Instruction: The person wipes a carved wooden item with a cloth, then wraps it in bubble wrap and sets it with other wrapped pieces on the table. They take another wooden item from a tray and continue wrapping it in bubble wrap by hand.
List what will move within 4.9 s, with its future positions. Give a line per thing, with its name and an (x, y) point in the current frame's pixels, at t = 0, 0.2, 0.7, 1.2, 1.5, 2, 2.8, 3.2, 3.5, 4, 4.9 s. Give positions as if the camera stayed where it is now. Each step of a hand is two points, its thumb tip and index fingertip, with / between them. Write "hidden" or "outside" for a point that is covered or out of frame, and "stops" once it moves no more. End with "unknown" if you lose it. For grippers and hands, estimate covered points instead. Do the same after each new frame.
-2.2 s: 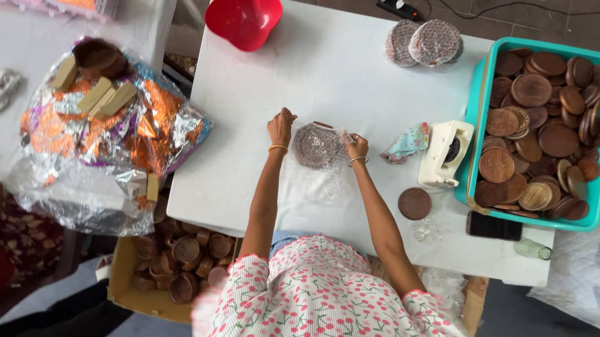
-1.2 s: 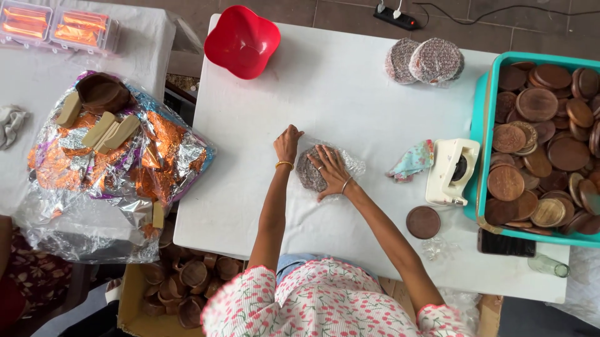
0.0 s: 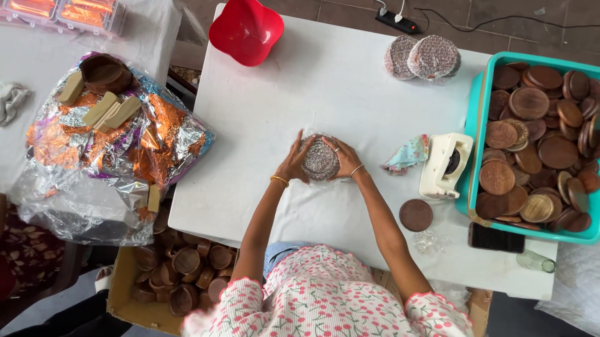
octagonal carved wooden item: (320, 158) (320, 160) (324, 185) (332, 172) (325, 172) (327, 172) (332, 171) stops
clear bubble wrap sheet: (320, 158) (320, 159) (324, 184) (332, 167) (325, 167) (329, 168) (338, 164) (339, 164) (336, 162) stops
left hand: (310, 185)/(313, 134) (312, 183)/(311, 138) (313, 179)/(303, 162) (323, 159)/(307, 161) (315, 187)/(300, 183) (306, 182)/(298, 175) (324, 196)/(325, 188) (327, 193)/(323, 188) (331, 206)/(331, 188) (336, 200)/(337, 197) (316, 179)/(313, 173)
right hand: (327, 182)/(322, 136) (328, 181)/(325, 138) (334, 190)/(344, 174) (352, 165)/(358, 179) (358, 172)/(361, 178) (348, 188)/(353, 186) (358, 202)/(362, 188) (354, 184)/(358, 180) (348, 170)/(348, 166) (356, 180)/(354, 170) (333, 174)/(337, 169)

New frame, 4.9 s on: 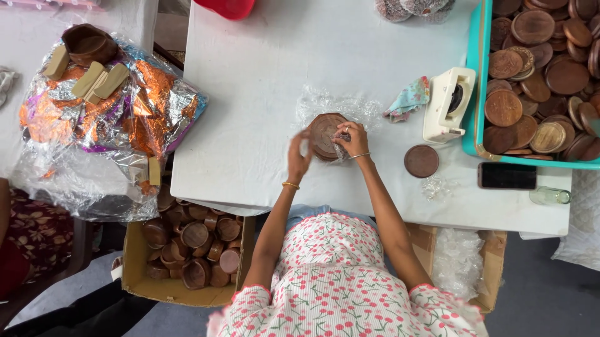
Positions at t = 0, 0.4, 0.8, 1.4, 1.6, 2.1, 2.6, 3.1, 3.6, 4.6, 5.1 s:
left hand: (316, 145)/(312, 139) (310, 110)/(294, 96) (321, 120)/(324, 102) (323, 129)/(325, 119) (322, 135)/(326, 121) (324, 139)/(328, 121) (328, 140)/(324, 120) (330, 139)/(330, 127) (326, 140)/(328, 126) (328, 137)/(335, 128) (327, 136)/(333, 127)
right hand: (332, 141)/(336, 134) (333, 142)/(337, 135) (330, 144)/(337, 136) (330, 141)/(335, 136) (332, 141)/(336, 136) (328, 133)/(334, 128) (326, 129)/(341, 113) (328, 127)/(341, 114) (333, 122)/(334, 123) (455, 118)/(460, 122) (458, 122)/(455, 123)

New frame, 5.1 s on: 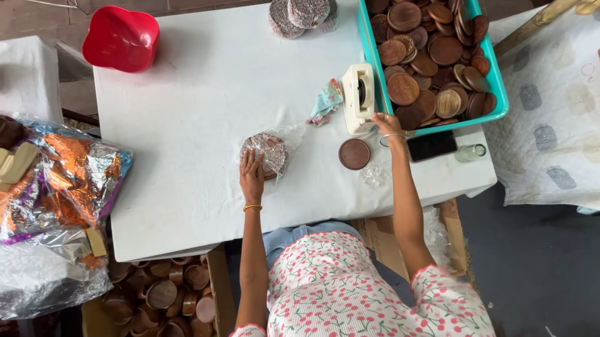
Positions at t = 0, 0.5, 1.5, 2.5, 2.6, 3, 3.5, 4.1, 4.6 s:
left hand: (260, 163)/(263, 153) (257, 165)/(260, 154) (260, 163)/(262, 151) (260, 162)/(261, 152) (260, 161)/(261, 153) (259, 160)/(258, 151) (258, 158)/(253, 147) (236, 173)/(219, 174) (252, 167)/(250, 171)
right hand: (373, 116)/(372, 117) (368, 128)/(371, 129) (263, 146)/(268, 149) (258, 147)/(271, 154) (258, 147)/(272, 155) (263, 150)/(277, 154) (276, 157)/(288, 160) (255, 165)/(254, 161) (258, 164)/(255, 159)

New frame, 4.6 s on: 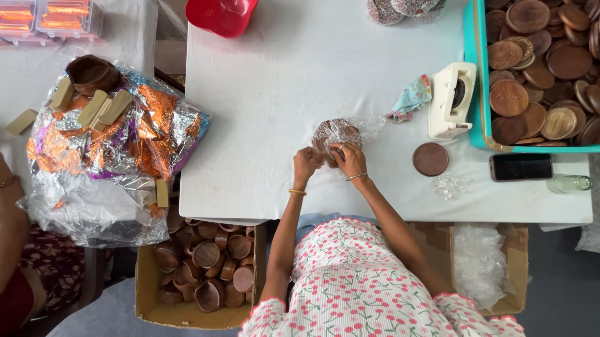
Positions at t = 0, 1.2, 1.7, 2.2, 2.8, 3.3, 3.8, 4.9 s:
left hand: (323, 152)/(320, 155) (328, 149)/(329, 146) (330, 152)/(330, 147) (331, 153)/(332, 147) (329, 151)/(335, 144) (332, 153)/(344, 139) (332, 154)/(339, 139) (334, 150)/(342, 134)
right hand: (333, 151)/(331, 145) (363, 114)/(368, 114) (346, 137)/(344, 131) (340, 134)/(340, 133) (333, 150)/(348, 128) (329, 154)/(346, 134) (392, 133)/(399, 131) (462, 118)/(462, 125)

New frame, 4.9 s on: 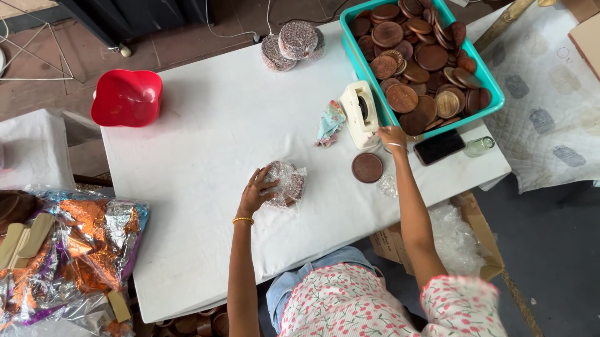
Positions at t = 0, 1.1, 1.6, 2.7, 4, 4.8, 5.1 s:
left hand: (278, 197)/(280, 181) (279, 197)/(280, 180) (280, 194)/(276, 183) (277, 197)/(276, 179) (277, 200)/(271, 170) (276, 201)/(276, 175) (278, 200)/(277, 174)
right hand: (375, 128)/(378, 134) (291, 188)/(292, 189) (274, 190)/(279, 183) (274, 187)/(279, 177) (273, 190)/(282, 170) (279, 181)/(284, 169) (294, 182)/(300, 175)

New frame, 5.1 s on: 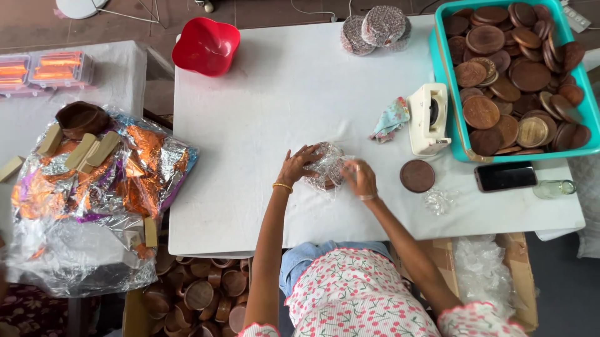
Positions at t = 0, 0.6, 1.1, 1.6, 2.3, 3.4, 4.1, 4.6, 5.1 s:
left hand: (318, 181)/(323, 155) (319, 179)/(324, 154) (319, 179)/(323, 154) (318, 179)/(322, 154) (323, 197)/(330, 188) (326, 191)/(327, 174) (325, 184)/(325, 176) (330, 184)/(327, 176) (330, 195)/(330, 175)
right hand: (339, 168)/(347, 163) (329, 192)/(332, 188) (330, 195)/(331, 194) (329, 195)/(329, 179) (328, 196)/(330, 185) (325, 194)/(327, 192) (322, 194)/(328, 193) (330, 190)/(337, 191) (333, 189)/(338, 190)

